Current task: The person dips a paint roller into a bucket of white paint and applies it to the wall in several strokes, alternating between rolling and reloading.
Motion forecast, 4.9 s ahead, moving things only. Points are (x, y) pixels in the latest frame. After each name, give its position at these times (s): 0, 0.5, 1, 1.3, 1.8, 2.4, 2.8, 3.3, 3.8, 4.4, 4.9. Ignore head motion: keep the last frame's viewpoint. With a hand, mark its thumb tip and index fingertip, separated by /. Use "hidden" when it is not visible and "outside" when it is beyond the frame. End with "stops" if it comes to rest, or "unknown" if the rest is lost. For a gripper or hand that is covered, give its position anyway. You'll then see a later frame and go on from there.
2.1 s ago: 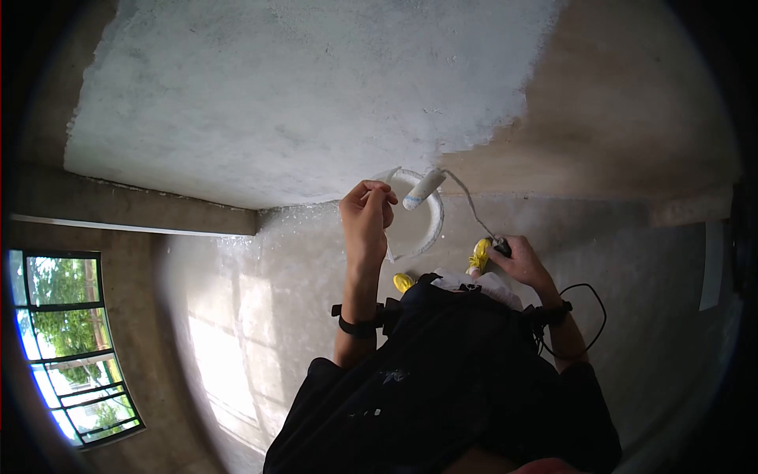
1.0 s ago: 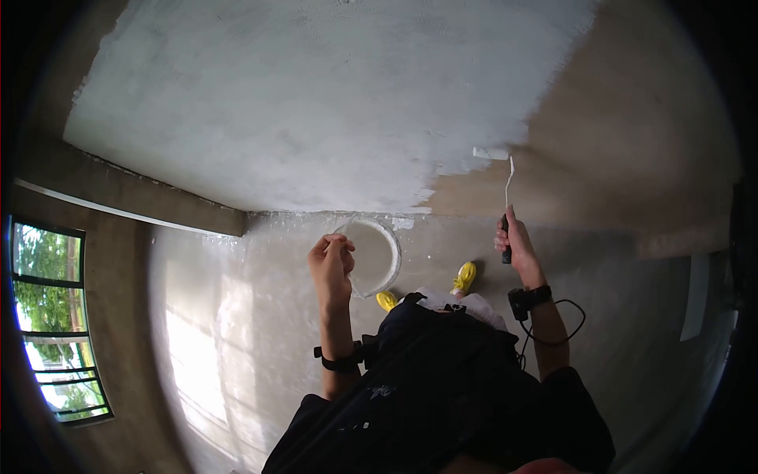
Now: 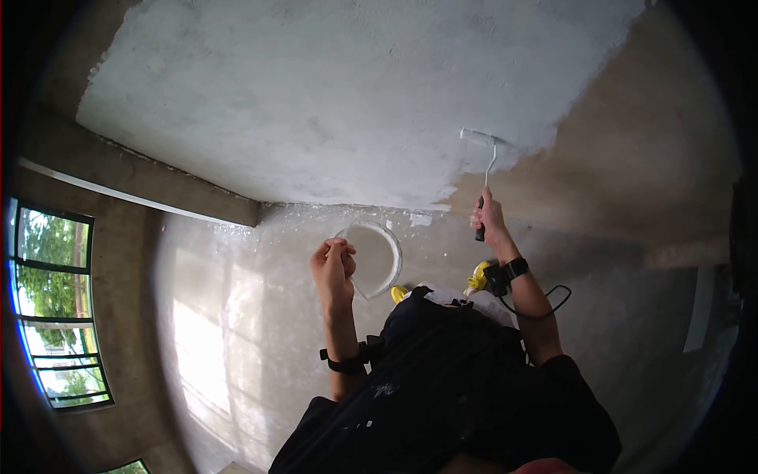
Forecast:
white paint bucket: (368, 258) (355, 256) (355, 253) (356, 251) (352, 253) (351, 253) (350, 253) (345, 253) (344, 253) (342, 248) (333, 253)
small paint roller with black handle: (489, 166) (483, 170) (485, 174) (482, 167) (478, 173) (482, 160) (477, 172) (512, 155) (494, 184) (513, 143) (496, 166)
left hand: (340, 241)/(346, 243) (326, 244)/(329, 242) (327, 242)/(330, 241) (326, 239)/(330, 239) (322, 239)/(329, 244) (323, 240)/(325, 241) (321, 242)/(325, 242) (319, 242)/(321, 240) (315, 245)/(318, 244) (315, 238)/(317, 237) (305, 245)/(308, 245)
right hand: (487, 185)/(481, 206) (481, 187)/(477, 207) (483, 191)/(479, 210) (482, 189)/(479, 211) (477, 187)/(471, 208) (481, 177)/(478, 201) (476, 188)/(475, 207) (508, 178)/(508, 199) (492, 190)/(492, 203) (518, 162)/(517, 179) (496, 173)/(499, 183)

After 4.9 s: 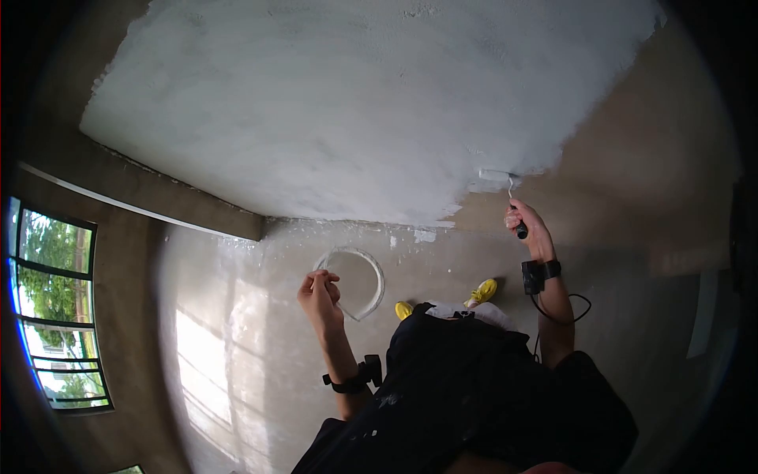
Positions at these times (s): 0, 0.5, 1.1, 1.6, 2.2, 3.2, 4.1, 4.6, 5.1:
white paint bucket: (352, 282) (355, 299) (374, 265) (359, 298) (370, 266) (375, 277) (382, 286) stops
small paint roller with black handle: (510, 191) (518, 191) (538, 179) (502, 204) (560, 173) (552, 172) (569, 157) (588, 154) (604, 135)
left hand: (323, 274)/(326, 274) (327, 286)/(330, 285) (341, 255)/(345, 254) (329, 287)/(332, 286) (343, 258)/(345, 257) (348, 266)/(351, 265) (352, 272)/(355, 270) stops
right hand: (510, 198)/(513, 208) (522, 198)/(525, 208) (542, 195)/(541, 209) (506, 202)/(513, 209) (572, 197)/(571, 211) (592, 192)/(598, 188) (595, 184)/(602, 183) (598, 182)/(605, 183) (601, 180)/(605, 188)

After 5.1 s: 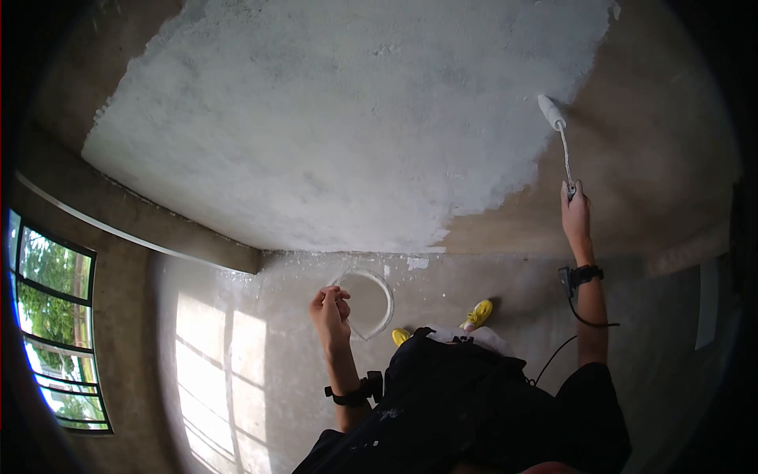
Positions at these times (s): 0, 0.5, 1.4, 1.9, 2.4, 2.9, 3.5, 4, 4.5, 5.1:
small paint roller with black handle: (564, 142) (579, 141) (584, 142) (546, 140) (554, 139) (574, 119) (532, 210) (533, 213) (552, 143) (526, 197)
right hand: (565, 185)/(571, 192) (567, 185)/(571, 191) (568, 187)/(572, 197) (567, 168)/(575, 169) (560, 184)/(567, 188) (571, 163)/(564, 183) (528, 235)/(526, 247) (529, 236)/(529, 253) (541, 187)/(546, 202) (517, 234)/(520, 241)

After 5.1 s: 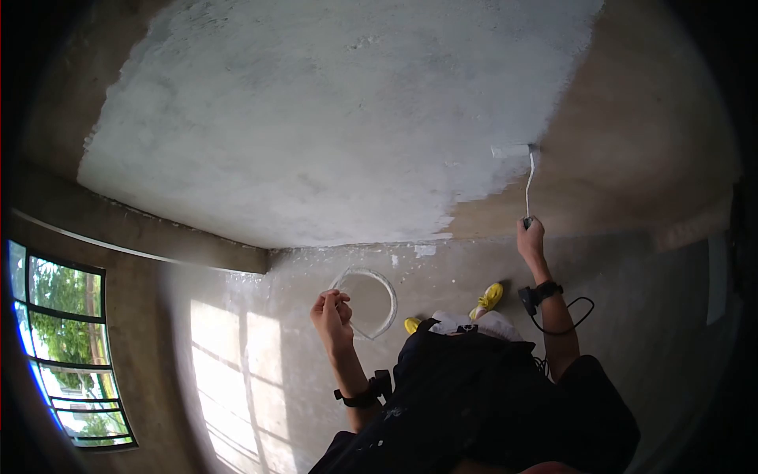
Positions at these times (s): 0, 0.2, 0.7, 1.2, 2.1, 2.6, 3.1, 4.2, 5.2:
white paint bucket: (365, 302) (362, 306) (366, 306) (384, 289) (380, 292) (377, 291) (376, 296) (376, 295) (390, 283)
small paint roller with black handle: (528, 180) (524, 198) (518, 209) (547, 173) (572, 84) (570, 97) (572, 99) (561, 119) (484, 240)
left hand: (333, 294)/(337, 293) (330, 297)/(333, 296) (334, 295)/(338, 295) (355, 274)/(358, 274) (349, 278)/(353, 277) (347, 278)/(351, 277) (347, 279)/(351, 279) (347, 281)/(350, 281) (367, 271)/(371, 268)
right hand: (521, 219)/(525, 226) (518, 230)/(521, 238) (514, 227)/(517, 238) (549, 200)/(550, 224) (564, 126)/(561, 150) (570, 139)/(559, 159) (549, 168)/(558, 155) (546, 176)/(535, 157) (508, 288)/(512, 287)

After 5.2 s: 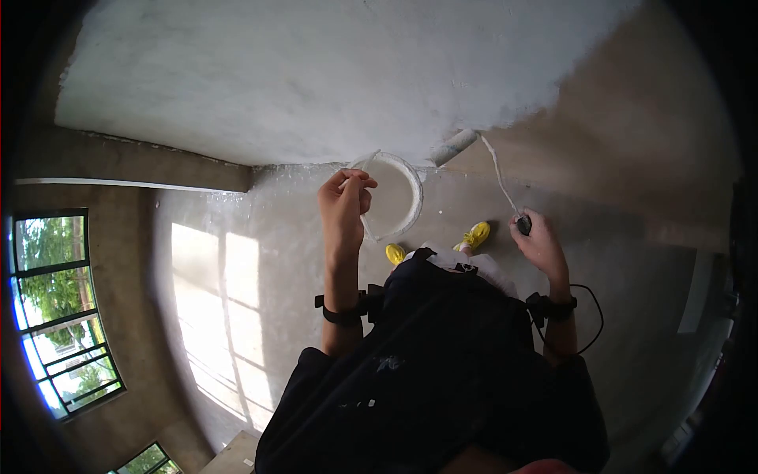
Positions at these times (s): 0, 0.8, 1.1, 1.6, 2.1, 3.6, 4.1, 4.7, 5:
white paint bucket: (386, 196) (407, 196) (411, 197) (413, 199) (412, 196) (424, 190) stops
small paint roller with black handle: (495, 166) (437, 194) (431, 198) (437, 200) (442, 196) (436, 220) (449, 197) (452, 191) (453, 191)
left hand: (360, 180)/(365, 177) (391, 171)/(399, 171) (397, 174)/(405, 174) (398, 176)/(406, 175) (387, 169)/(379, 158) (398, 163)/(396, 155) stops
right hand: (516, 224)/(519, 223) (477, 220)/(481, 219) (467, 216)/(467, 215) (473, 220)/(473, 218) (484, 234)/(492, 225) (504, 216)/(506, 211) (495, 225)/(502, 216) (487, 228)/(498, 223) (486, 228)/(497, 223)

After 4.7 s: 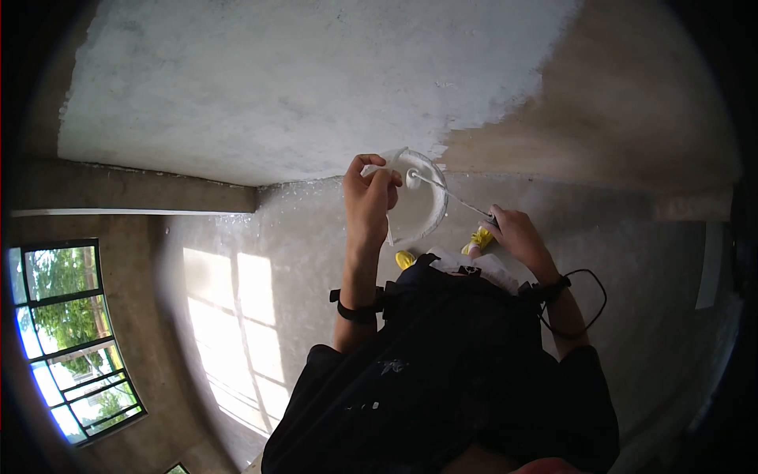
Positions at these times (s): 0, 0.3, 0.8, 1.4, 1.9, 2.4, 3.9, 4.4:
white paint bucket: (411, 197) (413, 195) (416, 198) (420, 197) (418, 196) (415, 196) (357, 224) (327, 249)
small paint roller with black handle: (448, 193) (448, 192) (451, 192) (456, 189) (461, 188) (460, 188) (493, 156) (478, 119)
left hand: (389, 172)/(382, 162) (388, 172)/(383, 162) (390, 172)/(385, 162) (395, 171)/(389, 163) (392, 171)/(386, 163) (389, 169)/(385, 163) (328, 214)/(323, 210) (297, 240)/(295, 240)
right hand: (486, 225)/(497, 219) (485, 225)/(496, 220) (487, 228)/(498, 222) (489, 227)/(500, 223) (492, 227)/(503, 223) (492, 227)/(502, 223) (496, 182)/(499, 200) (476, 140)/(479, 158)

